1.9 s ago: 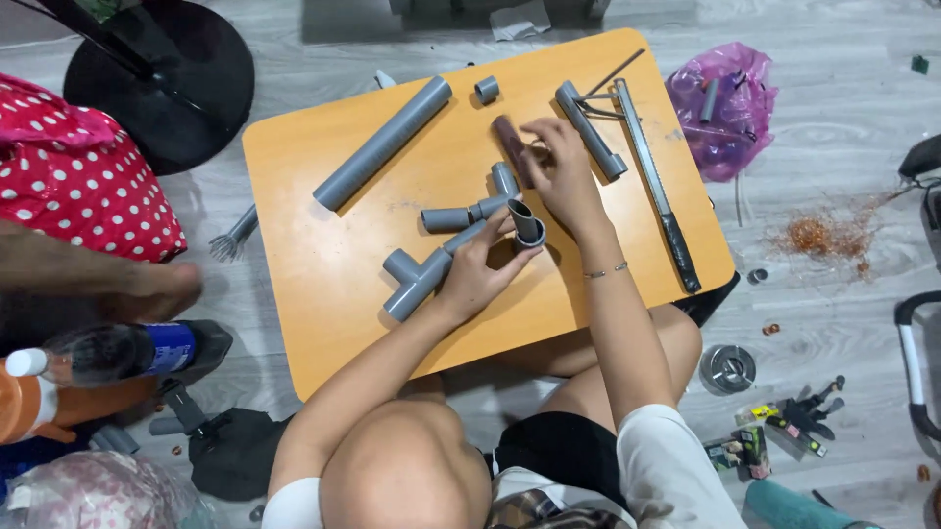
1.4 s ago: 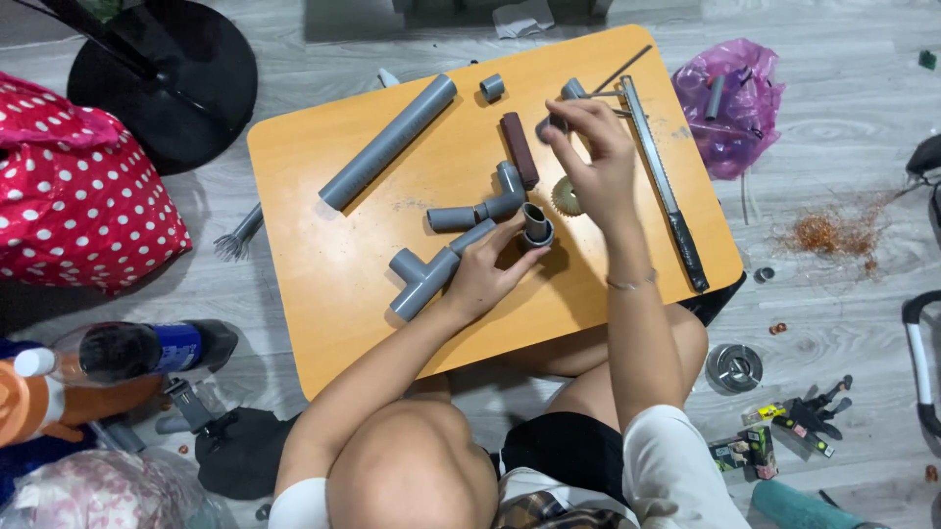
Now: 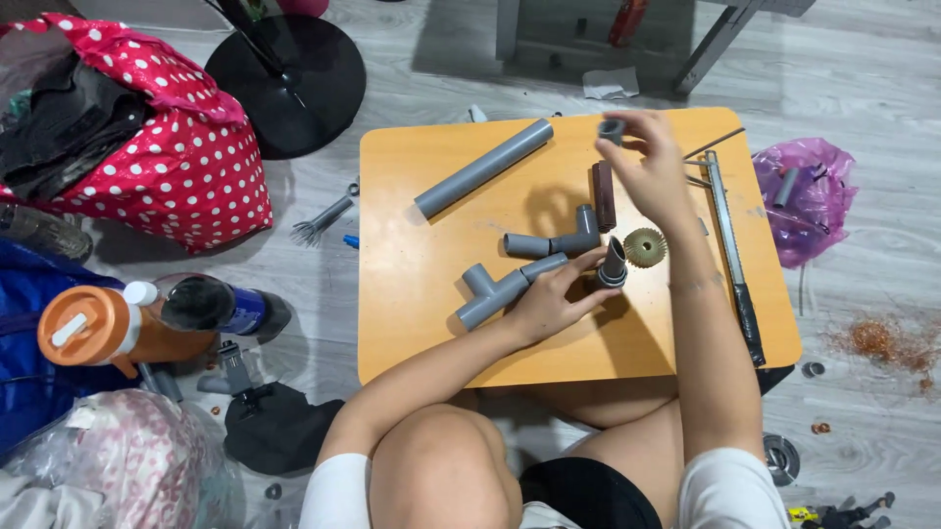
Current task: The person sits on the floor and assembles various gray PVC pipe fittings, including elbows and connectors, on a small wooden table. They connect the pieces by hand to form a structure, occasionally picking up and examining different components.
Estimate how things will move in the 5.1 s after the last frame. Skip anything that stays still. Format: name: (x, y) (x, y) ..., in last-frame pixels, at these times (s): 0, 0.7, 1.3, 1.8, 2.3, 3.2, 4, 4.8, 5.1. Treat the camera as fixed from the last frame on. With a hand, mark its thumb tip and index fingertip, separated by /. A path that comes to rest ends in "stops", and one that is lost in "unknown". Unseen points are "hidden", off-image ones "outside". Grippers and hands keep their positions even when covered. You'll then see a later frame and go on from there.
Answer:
gray PVC fitting with slanted tip: (613, 263) (614, 276) (613, 266) (622, 262) (623, 268) (626, 273) (630, 283) stops
small gray PVC ring: (610, 132) (619, 244) hidden hidden hidden hidden hidden hidden hidden
short gray PVC pipe: (528, 245) (528, 245) (528, 245) (528, 245) (528, 245) (495, 232) (653, 256) stops
left hand: (612, 296)/(608, 249) (614, 300)/(616, 256) (612, 296)/(610, 248) (621, 294)/(619, 246) (627, 296)/(621, 248) (628, 295)/(624, 249) (631, 303)/(630, 255) (632, 302)/(633, 259) (635, 306)/(634, 266)
right hand: (599, 144)/(605, 115) (613, 257)/(618, 219) (651, 477)/outside unknown

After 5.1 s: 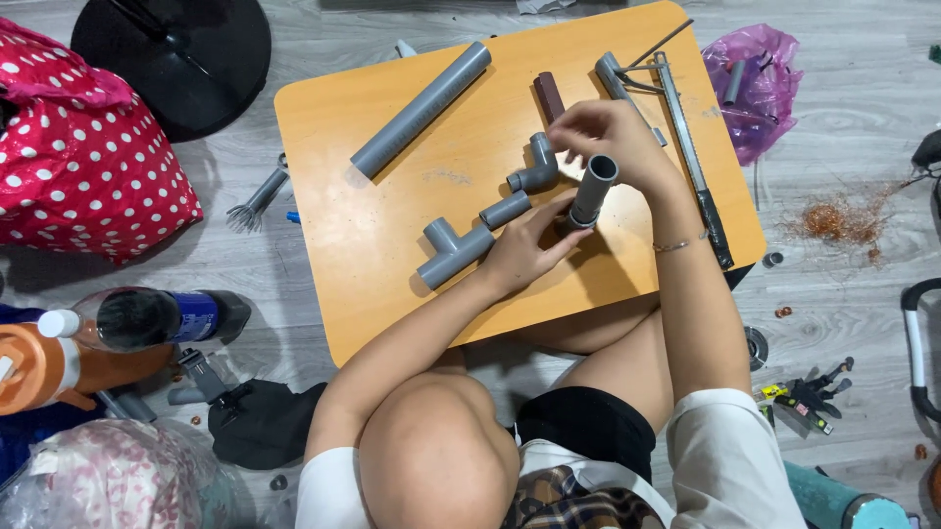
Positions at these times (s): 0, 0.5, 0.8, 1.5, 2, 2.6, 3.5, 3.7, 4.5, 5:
gray PVC fitting with slanted tip: (581, 220) (582, 236) (583, 235) (583, 237) (586, 239) (584, 237) (573, 226) stops
short gray PVC pipe: (593, 190) (600, 206) (600, 205) (598, 206) (599, 214) (597, 209) (584, 198) stops
short gray PVC pipe: (504, 209) (504, 209) (516, 203) (592, 128) (634, 160) (686, 143) (655, 196) stops
gray PVC pipe with splayed strips: (619, 90) (619, 90) (619, 90) (619, 90) (619, 90) (619, 90) (646, 111) (654, 83) (717, 103) (649, 125)
left hand: (586, 237)/(580, 197) (583, 252)/(584, 207) (580, 252)/(585, 207) (581, 254)/(583, 210) (589, 257)/(593, 212) (583, 256)/(583, 210) (579, 242)/(574, 199) stops
right hand: (552, 144)/(550, 133) (529, 212)/(519, 189) (543, 206)/(537, 183) (606, 140)/(608, 110) (636, 169)/(637, 121) (693, 142)/(709, 112) (646, 144)/(662, 134) (646, 134)/(649, 127) (627, 159)/(637, 131) (644, 158)/(660, 147)

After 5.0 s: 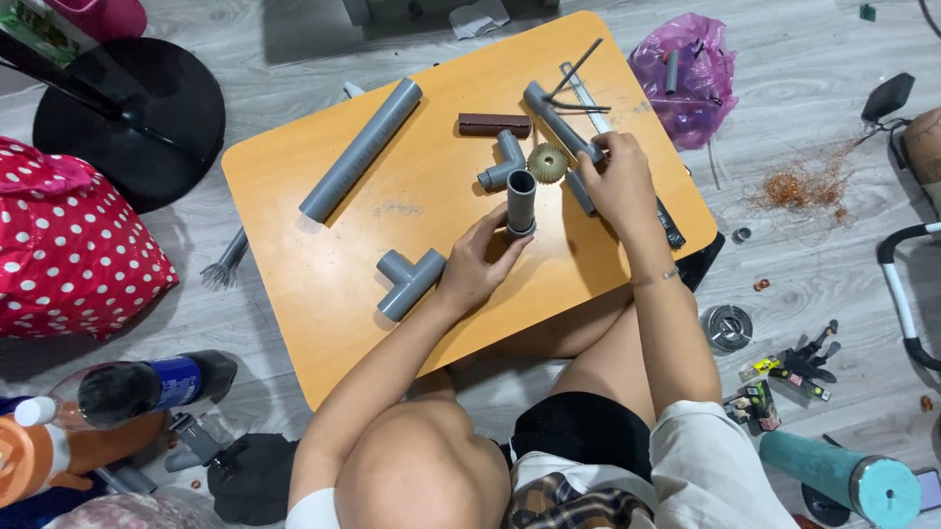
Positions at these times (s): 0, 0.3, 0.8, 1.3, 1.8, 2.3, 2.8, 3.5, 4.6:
short gray PVC pipe: (520, 198) (526, 198) (548, 165) (576, 199) (569, 202) stops
gray PVC elbow: (507, 163) (507, 163) (507, 163) (507, 163) (499, 165) (498, 145) (545, 143) (565, 120) (534, 156)
right hand: (582, 154)/(596, 141) (516, 229)/(521, 160) (534, 185)/(537, 143) (553, 208)/(572, 178) (518, 182)/(497, 163) (508, 170)/(499, 134) (559, 119)/(546, 78) (591, 116)/(563, 72) (521, 208)/(572, 101)

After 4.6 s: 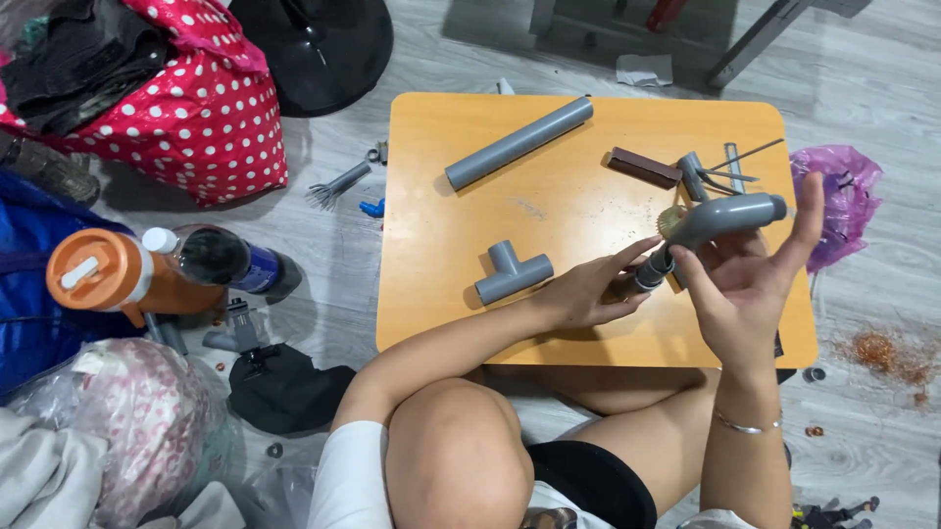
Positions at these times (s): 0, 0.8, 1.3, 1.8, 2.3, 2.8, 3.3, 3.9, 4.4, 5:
gray PVC fitting with slanted tip: (654, 269) (660, 272) (667, 271) (665, 276) (664, 281) (658, 270) (660, 259) (648, 272) (654, 282) (630, 289)
gray PVC elbow: (720, 216) (781, 199) (790, 219) (780, 230) (773, 247) (771, 286) (763, 271) stops
gray PVC tee: (512, 275) (512, 275) (512, 275) (512, 275) (512, 275) (512, 275) (512, 275) (492, 277) (735, 231) (690, 263)
left hand: (637, 303)/(653, 238) (650, 304)/(664, 250) (647, 303)/(672, 254) (652, 304)/(668, 256) (654, 303)/(673, 259) (649, 296)/(668, 249) (647, 294)/(662, 240) (649, 299)/(653, 253) (656, 303)/(662, 265) (652, 304)/(659, 268)
right hand: (681, 257)/(810, 183) (710, 225)/(809, 177) (713, 242)/(899, 206) (699, 246)/(810, 203) (696, 263)/(802, 233) (759, 290)/(798, 263) (759, 321)/(767, 306) (522, 297)/(509, 251) (679, 260)/(793, 211) (640, 265)/(740, 244)

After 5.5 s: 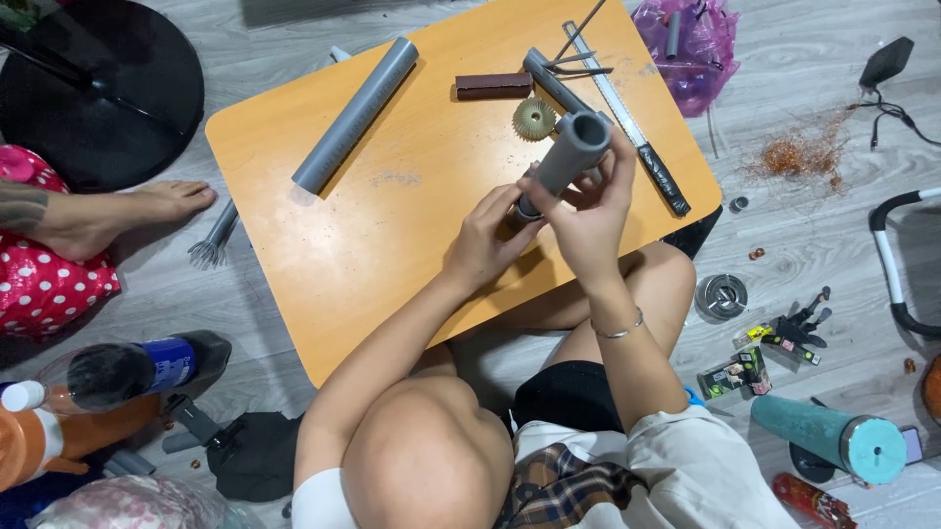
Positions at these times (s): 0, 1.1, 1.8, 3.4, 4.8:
gray PVC tee: (570, 154) (562, 176) (568, 183) (551, 186) (435, 202)
left hand: (543, 223)/(535, 190) (538, 219)/(538, 184) (542, 223)/(539, 194) (537, 215)/(528, 171) (476, 235)/(461, 202)
right hand: (517, 186)/(598, 126) (539, 207)/(562, 173) (556, 222)/(553, 184) (659, 440)/(639, 449) (479, 230)/(497, 205)

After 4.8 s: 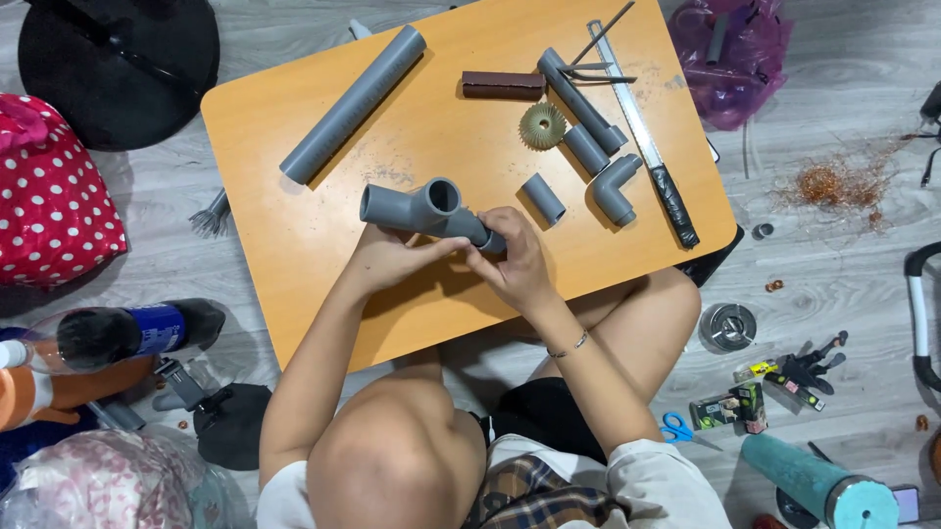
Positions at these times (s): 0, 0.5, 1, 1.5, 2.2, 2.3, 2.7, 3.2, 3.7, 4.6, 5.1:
gray PVC fitting with slanted tip: (485, 237) (490, 232) (506, 239) (489, 223) (432, 195) (432, 195) (432, 195) (432, 195) hidden hidden hidden
small gray PVC ring: hidden hidden hidden (467, 219) (412, 120) (411, 97) (403, 149) (407, 164) (401, 168) (411, 167) (400, 162)
gray PVC tee: (419, 209) (425, 204) (436, 211) (400, 188) (341, 173) (339, 175) (334, 166) (339, 171) (335, 160) (344, 170) (335, 161)
left hand: (458, 248)/(448, 210) (464, 246)/(455, 211) (457, 248)/(458, 210) (437, 234)/(434, 190) (395, 182)/(374, 150) (392, 185)/(371, 150) (385, 184)/(371, 150) (394, 184)/(371, 149) (393, 180)/(371, 151) (403, 189)/(374, 157) (383, 182)/(365, 155)
right hand: (462, 243)/(482, 219) (467, 240)/(480, 218) (469, 240)/(482, 218) (455, 231)/(474, 206) (413, 136)/(405, 110) (412, 125)/(401, 91) (408, 170)/(404, 133) (403, 178)/(404, 154) (404, 178)/(405, 168) (405, 180)/(406, 157) (408, 180)/(402, 141)

